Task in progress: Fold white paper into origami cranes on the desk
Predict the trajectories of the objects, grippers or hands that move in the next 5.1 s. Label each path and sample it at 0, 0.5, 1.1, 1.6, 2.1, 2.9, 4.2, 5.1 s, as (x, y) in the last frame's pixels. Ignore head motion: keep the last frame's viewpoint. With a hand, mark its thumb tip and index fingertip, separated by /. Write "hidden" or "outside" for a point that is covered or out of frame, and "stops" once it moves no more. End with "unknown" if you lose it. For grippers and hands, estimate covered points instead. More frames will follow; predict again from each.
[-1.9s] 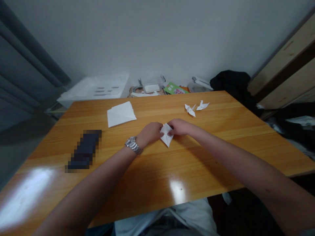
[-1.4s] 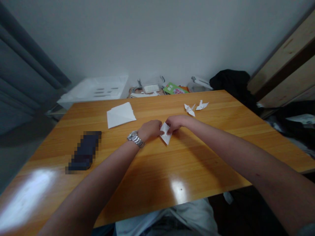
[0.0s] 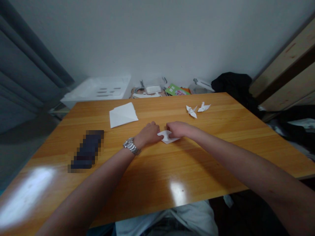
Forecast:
left hand: (162, 135)/(159, 134) (163, 134)/(162, 132) (164, 135)/(165, 133) (163, 135)/(167, 131) (162, 134)/(164, 132) (162, 134)/(163, 132) (166, 133)/(165, 134) (167, 134)/(165, 136)
right hand: (170, 137)/(168, 132) (166, 133)/(165, 131) (169, 134)/(166, 132) (172, 133)/(169, 130) (172, 132)/(169, 129) (170, 130)/(171, 130) stops

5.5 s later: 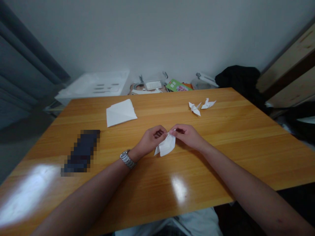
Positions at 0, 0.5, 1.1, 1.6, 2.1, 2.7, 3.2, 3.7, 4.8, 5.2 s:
partly folded white origami paper: (166, 144) (166, 144) (167, 141) (168, 132) (170, 139) stops
left hand: (168, 134)/(166, 136) (169, 134)/(167, 136) (169, 134)/(167, 134) (165, 131)/(165, 127) (166, 133)/(168, 131) (167, 132)/(167, 130) (165, 130)/(166, 127) (164, 128)/(166, 128) (162, 126)/(163, 125) (165, 128)/(164, 130)
right hand: (170, 133)/(169, 134) (170, 132)/(168, 135) (173, 130)/(172, 132) (176, 123)/(176, 126) (171, 134)/(171, 135) (170, 132)/(172, 135) (170, 131)/(171, 134) (167, 135)/(168, 138) stops

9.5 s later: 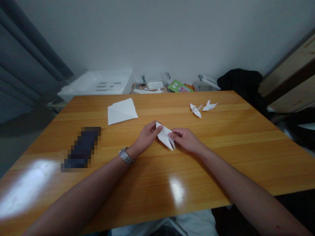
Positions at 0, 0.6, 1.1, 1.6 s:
partly folded white origami paper: (165, 136) (168, 133) (170, 129) (168, 130)
left hand: (163, 127)/(162, 130) (169, 131)/(165, 127) (167, 133)/(167, 125) (163, 132)/(167, 125)
right hand: (169, 134)/(169, 140) (171, 130)/(173, 131) (171, 129)/(173, 128) (173, 128)/(175, 124)

